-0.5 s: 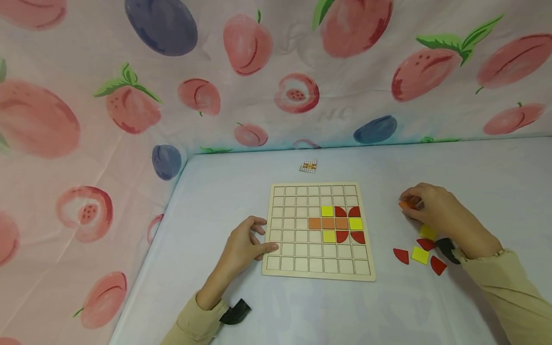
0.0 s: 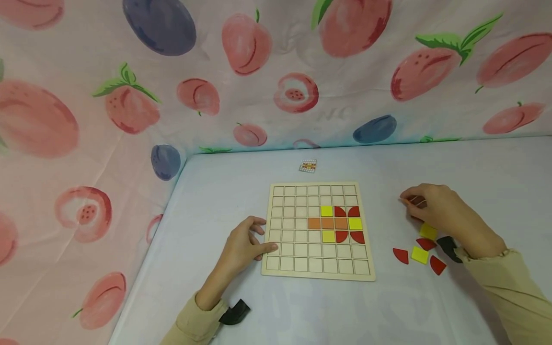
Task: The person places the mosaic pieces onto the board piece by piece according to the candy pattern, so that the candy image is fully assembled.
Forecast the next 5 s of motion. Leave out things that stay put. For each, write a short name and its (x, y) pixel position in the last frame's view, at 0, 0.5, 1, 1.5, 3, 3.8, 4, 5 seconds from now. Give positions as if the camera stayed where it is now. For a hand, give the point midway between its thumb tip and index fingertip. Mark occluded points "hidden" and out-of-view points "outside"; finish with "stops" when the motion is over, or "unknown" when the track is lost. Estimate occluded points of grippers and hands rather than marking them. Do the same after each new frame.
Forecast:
orange square tile: (404, 201) (399, 204) (379, 206) (358, 207) (315, 210) stops
right hand: (401, 205) (395, 204) (377, 205) (357, 207) (315, 207) (313, 211) stops

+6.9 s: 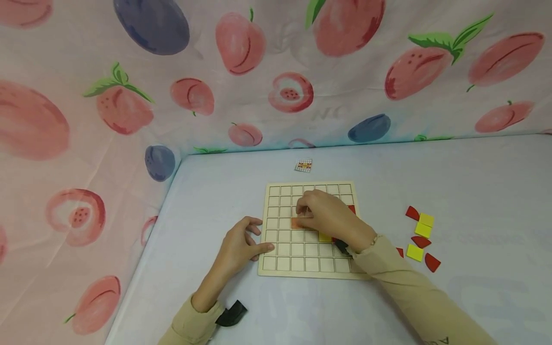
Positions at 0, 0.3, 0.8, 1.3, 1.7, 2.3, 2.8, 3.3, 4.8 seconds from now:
yellow square tile: (415, 253) (415, 253) (415, 253) (415, 253) (415, 253) (415, 253) (414, 248) (409, 244) (339, 214)
right hand: (298, 221) (312, 218) (342, 218) (365, 226) (387, 234) (406, 253) (407, 254) (405, 250) (340, 218)

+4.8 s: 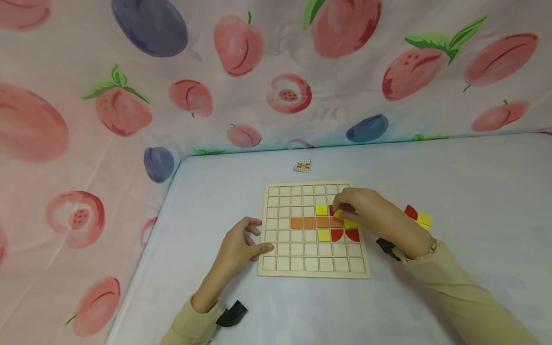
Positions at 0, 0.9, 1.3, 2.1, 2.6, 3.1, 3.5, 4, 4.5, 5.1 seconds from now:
yellow square tile: (337, 214) (310, 208) stops
right hand: (338, 218) (309, 208) (307, 208) (307, 207) (308, 207) (319, 206) (339, 209) (367, 213) (392, 217) (412, 222)

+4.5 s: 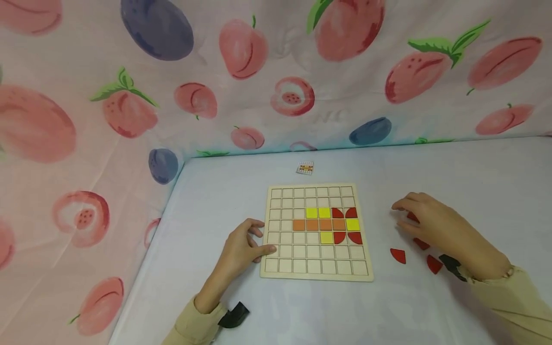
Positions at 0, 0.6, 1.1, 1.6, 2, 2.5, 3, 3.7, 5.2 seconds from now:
yellow square tile: (427, 221) (427, 221) (431, 222) (430, 222) (414, 220) (387, 221) (361, 221) (326, 226) (312, 238)
right hand: (395, 220) (416, 224) (421, 224) (422, 225) (412, 221) (385, 221) (358, 220) (324, 225) (312, 238)

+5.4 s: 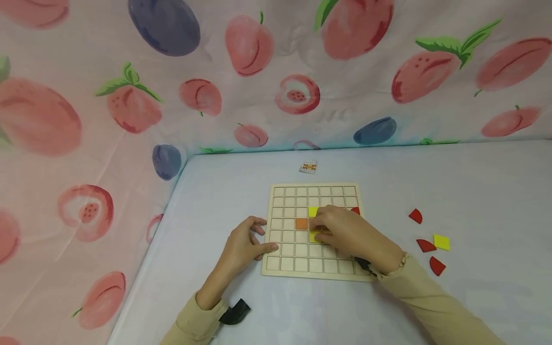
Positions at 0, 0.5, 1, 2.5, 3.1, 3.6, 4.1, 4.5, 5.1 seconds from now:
red quarter-circle tile: (416, 216) (416, 216) (416, 216) (416, 216) (417, 216) (413, 214) (408, 212) (398, 212) (371, 209)
right hand: (315, 236) (338, 233) (363, 228) (407, 221) (412, 221) (408, 220) (403, 218) (395, 218) (370, 214)

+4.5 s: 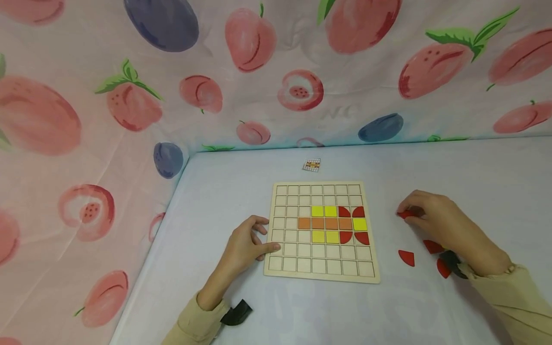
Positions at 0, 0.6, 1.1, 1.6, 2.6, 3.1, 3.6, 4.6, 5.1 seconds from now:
red quarter-circle tile: (405, 214) (377, 210) (353, 210) (330, 206) (306, 211) stops
right hand: (400, 218) (375, 214) (353, 213) (332, 206) (305, 208) (303, 210) (304, 210) (333, 222) (362, 231)

